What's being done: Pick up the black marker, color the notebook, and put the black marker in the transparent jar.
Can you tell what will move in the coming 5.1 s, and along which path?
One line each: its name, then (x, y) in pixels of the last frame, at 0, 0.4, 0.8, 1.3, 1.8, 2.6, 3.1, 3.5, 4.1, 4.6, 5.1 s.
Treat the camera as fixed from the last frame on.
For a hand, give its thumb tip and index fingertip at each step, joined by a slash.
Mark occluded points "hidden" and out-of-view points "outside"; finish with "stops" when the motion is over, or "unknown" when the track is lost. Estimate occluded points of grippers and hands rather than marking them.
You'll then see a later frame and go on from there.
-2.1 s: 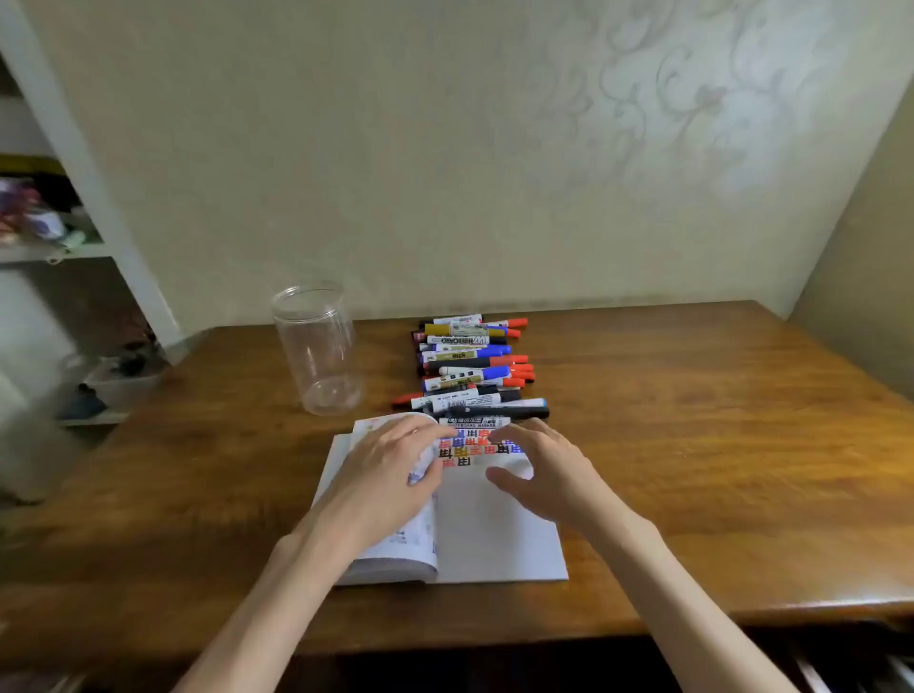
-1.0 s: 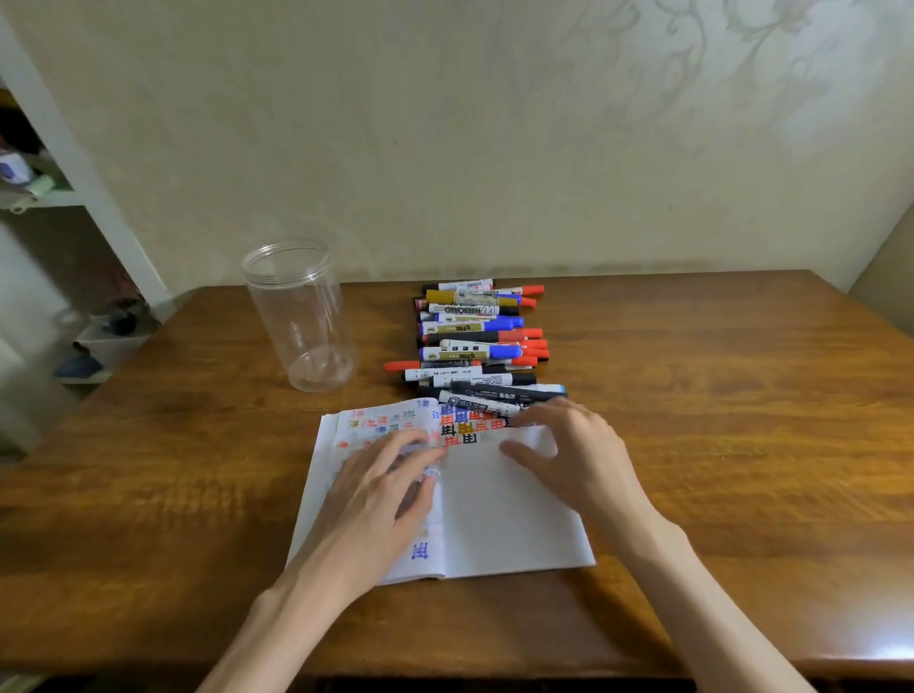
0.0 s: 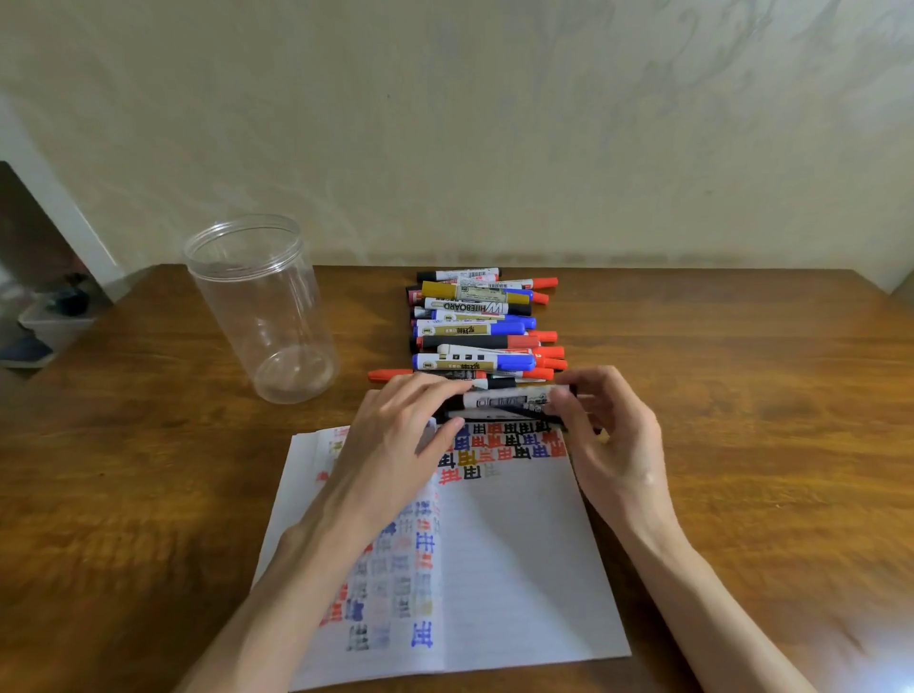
black marker: (511, 414) (511, 414) (511, 414) (512, 459) (515, 450) (524, 432) (504, 433) (537, 421) (548, 420) (558, 420) (541, 429)
white whiteboard marker with black cap: (503, 399) (510, 391) (530, 414) (460, 387) (475, 344) stops
left hand: (459, 419)/(467, 381) (459, 413)/(466, 374) (490, 448)/(495, 401) (420, 399)/(423, 374) (446, 344)/(450, 325) (470, 447)/(471, 413) (460, 478)/(441, 389) (520, 469)/(504, 444) (481, 440)/(498, 449) (441, 438)/(454, 436) (446, 441)/(456, 434)
right hand: (557, 397)/(558, 389) (553, 384)/(534, 386) (510, 409)/(496, 433) (522, 469)/(516, 433) (531, 450)/(520, 428) (532, 427)/(536, 408) (508, 445)/(507, 422) (510, 417)/(509, 428) (519, 416)/(512, 438) (529, 417)/(528, 434) (510, 431)/(509, 446)

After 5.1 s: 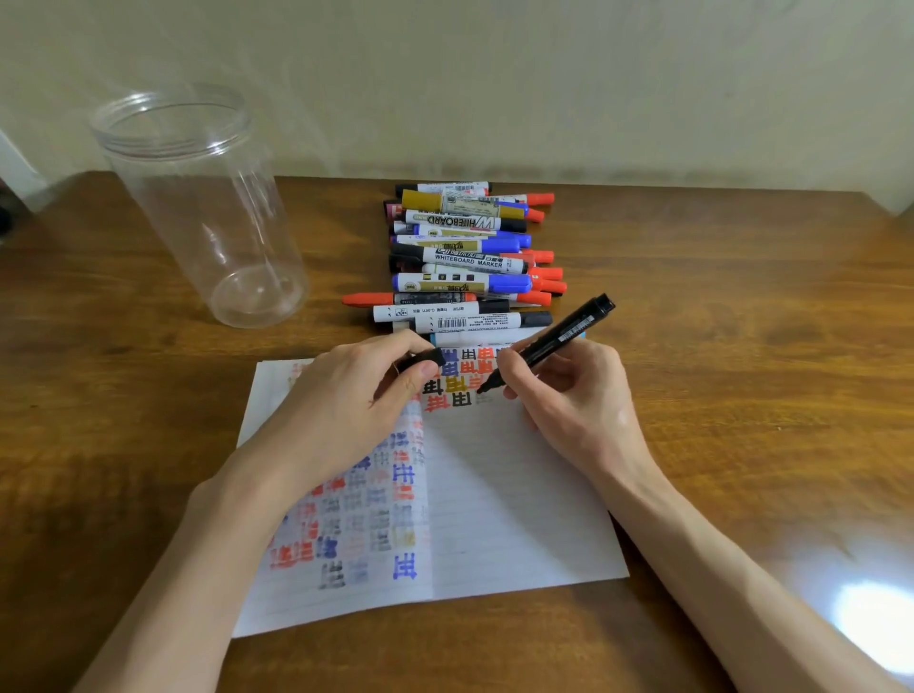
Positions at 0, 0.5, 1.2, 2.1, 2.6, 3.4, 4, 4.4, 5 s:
black marker: (547, 343) (546, 347) (551, 345) (550, 345) (555, 342) (565, 330) (526, 342) (510, 347) (500, 355)
left hand: (433, 363)/(444, 356) (435, 358)/(443, 351) (437, 360)/(443, 350) (437, 361)/(443, 350) (437, 361)/(444, 348) (454, 376)/(452, 346) (458, 373)/(459, 341) (443, 364)/(448, 335) (436, 355)/(446, 326)
right hand: (505, 352)/(505, 368) (506, 358)/(507, 381) (509, 361)/(514, 381) (510, 357)/(511, 383) (517, 355)/(518, 378) (530, 327)/(522, 335) (504, 352)/(493, 342) (526, 340)/(518, 349) (518, 358)/(508, 349)

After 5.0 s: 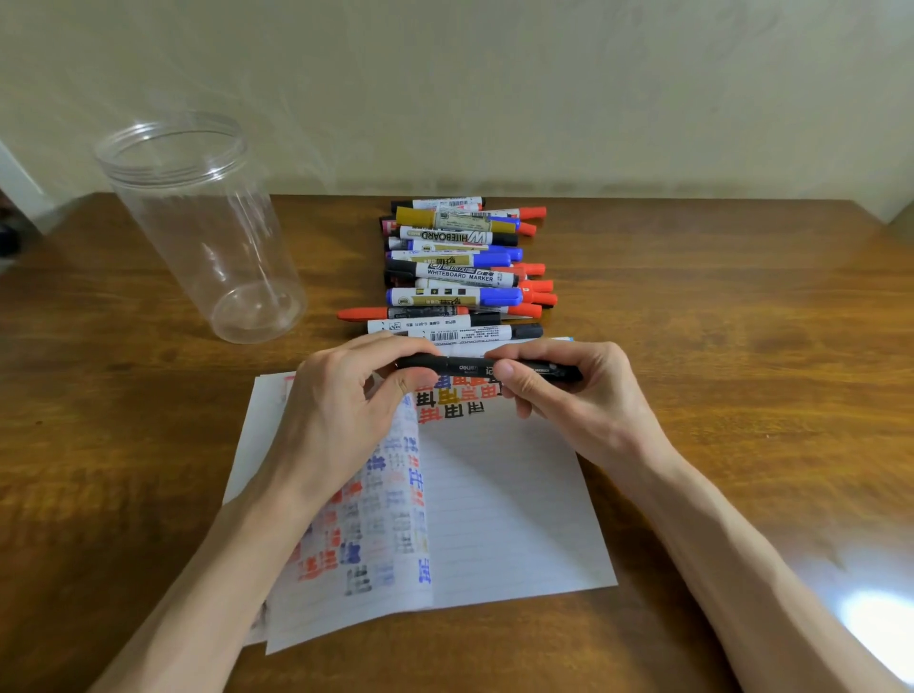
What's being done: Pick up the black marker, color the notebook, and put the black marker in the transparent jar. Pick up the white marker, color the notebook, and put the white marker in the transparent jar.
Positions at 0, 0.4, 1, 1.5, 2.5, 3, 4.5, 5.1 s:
black marker: (488, 367) (480, 369) (455, 316) (447, 301) (200, 178) (240, 237) (254, 257) (254, 257)
white marker with black cap: (476, 334) (476, 334) (476, 334) (476, 334) (476, 334) (476, 334) (484, 335) (499, 324)
left hand: (426, 369)/(435, 340) (424, 368)/(433, 339) (404, 313)/(406, 289) (403, 280)/(409, 266) (172, 99)/(129, 36) (248, 184)/(222, 146) (434, 355)/(419, 367) (470, 373)/(459, 354)
right hand: (505, 370)/(496, 361) (494, 376)/(488, 365) (466, 334)/(465, 318) (464, 341)/(465, 285) (465, 348)/(455, 301) (470, 346)/(461, 301) (506, 348)/(514, 311) (465, 338)/(462, 351)

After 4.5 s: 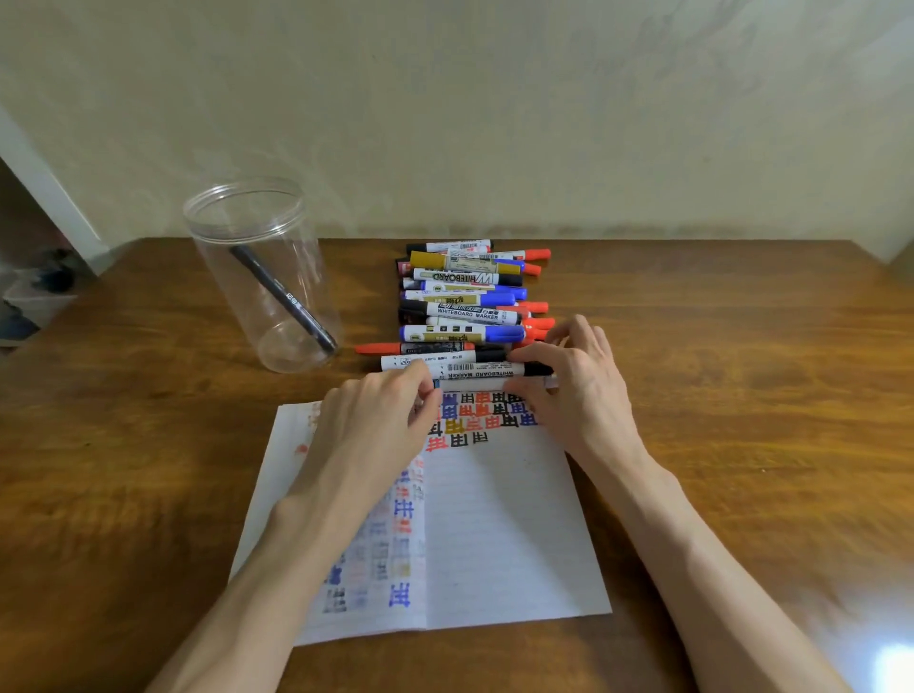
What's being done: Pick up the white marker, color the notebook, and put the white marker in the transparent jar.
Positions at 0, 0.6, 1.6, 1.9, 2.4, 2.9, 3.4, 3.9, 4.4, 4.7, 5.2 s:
white marker with black cap: (488, 369) (499, 361) (501, 367) (614, 333) (547, 370) (559, 388) (552, 390) stops
left hand: (442, 387)/(428, 398) (473, 405)/(464, 387) (467, 397)/(461, 382) (399, 367)/(411, 375) (418, 403)/(421, 391) (432, 431)/(440, 427) (429, 425)/(438, 421) (435, 413)/(440, 404) stops
right hand: (510, 381)/(518, 347) (469, 372)/(467, 384) (489, 353)/(487, 384) (595, 320)/(588, 334) (507, 371)/(515, 390) (519, 394)/(526, 411) (510, 393)/(517, 411) (508, 392)/(516, 409) (512, 399)/(521, 418) stops

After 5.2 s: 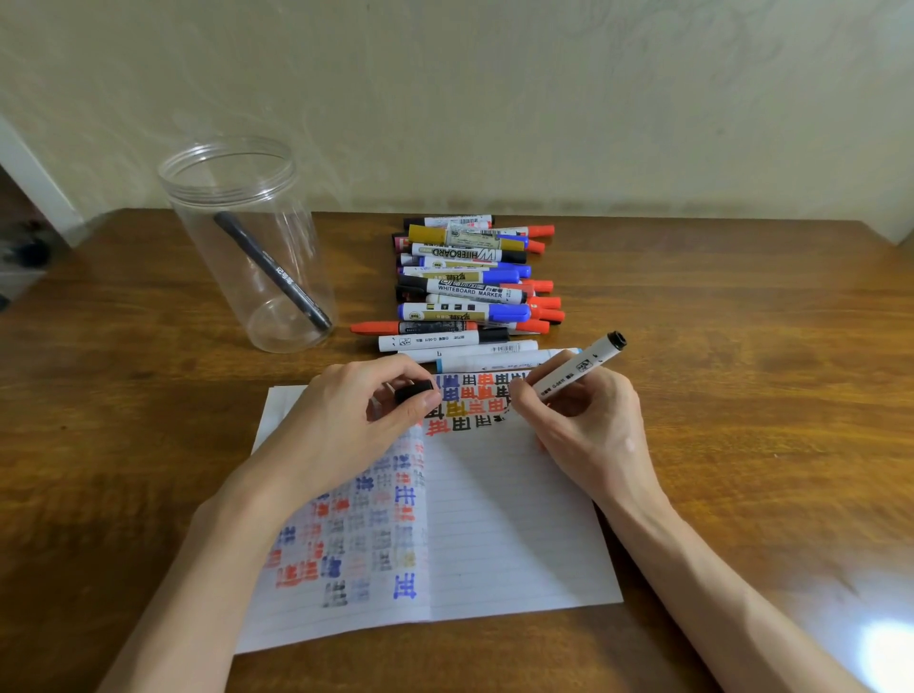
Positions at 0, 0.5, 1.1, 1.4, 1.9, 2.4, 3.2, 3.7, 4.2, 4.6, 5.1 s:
white marker with black cap: (563, 373) (569, 372) (565, 375) (567, 374) (570, 371) (567, 362) (514, 377) (508, 364) (503, 367) (500, 363) (430, 317)
left hand: (437, 394)/(442, 384) (439, 395)/(443, 383) (438, 395)/(443, 383) (439, 397)/(444, 383) (440, 391)/(442, 381) (438, 399)/(441, 365) (450, 409)/(460, 381) (443, 387)/(453, 343) (441, 378)/(455, 335) (438, 372)/(444, 339) (383, 301)/(382, 282)
right hand: (521, 385)/(527, 404) (523, 380)/(532, 403) (519, 386)/(529, 407) (519, 383)/(530, 409) (526, 380)/(538, 405) (516, 359)/(521, 369) (521, 350)/(488, 364) (517, 354)/(495, 368) (510, 356)/(490, 363) (512, 350)/(487, 378) (445, 345)/(441, 330)

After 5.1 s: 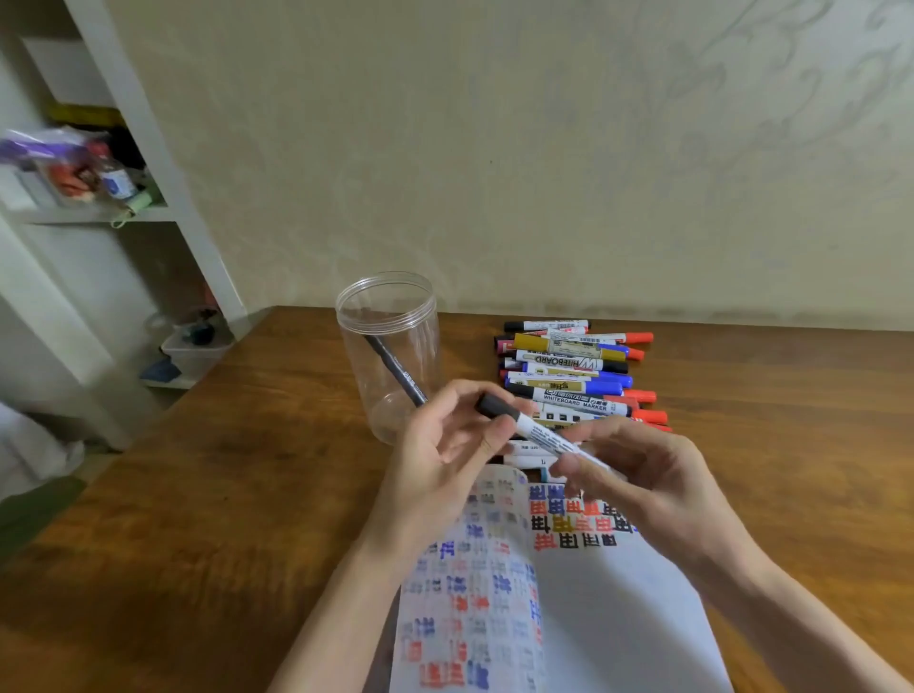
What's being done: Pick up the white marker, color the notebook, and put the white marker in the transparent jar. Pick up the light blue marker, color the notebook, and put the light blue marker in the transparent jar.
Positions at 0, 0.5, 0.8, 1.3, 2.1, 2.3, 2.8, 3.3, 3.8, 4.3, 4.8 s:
white marker with black cap: (548, 439) (399, 261) (360, 239) (408, 355) (401, 384) stops
light blue marker with white barrel: (622, 481) (622, 481) (622, 481) (622, 481) (622, 481) (622, 481) (622, 481) (610, 477) (603, 479) (604, 479) (610, 425)
left hand: (511, 425)/(508, 405) (373, 236)/(348, 207) (349, 208)/(323, 162) (376, 287)/(389, 288) (354, 350)/(364, 317) (365, 371)/(376, 337) (457, 389)/(477, 376) (549, 548)/(549, 512) (548, 472)/(551, 470) (550, 469)/(556, 459) (572, 457)/(569, 450)
right hand: (567, 471)/(561, 454) (570, 473)/(566, 457) (587, 464)/(581, 443) (583, 468)/(576, 451) (570, 483)/(562, 466) (563, 490)/(556, 478) (579, 482)/(570, 473) (620, 480)/(614, 466) (607, 487)/(616, 469) (612, 485)/(628, 469) (619, 444)/(615, 448)

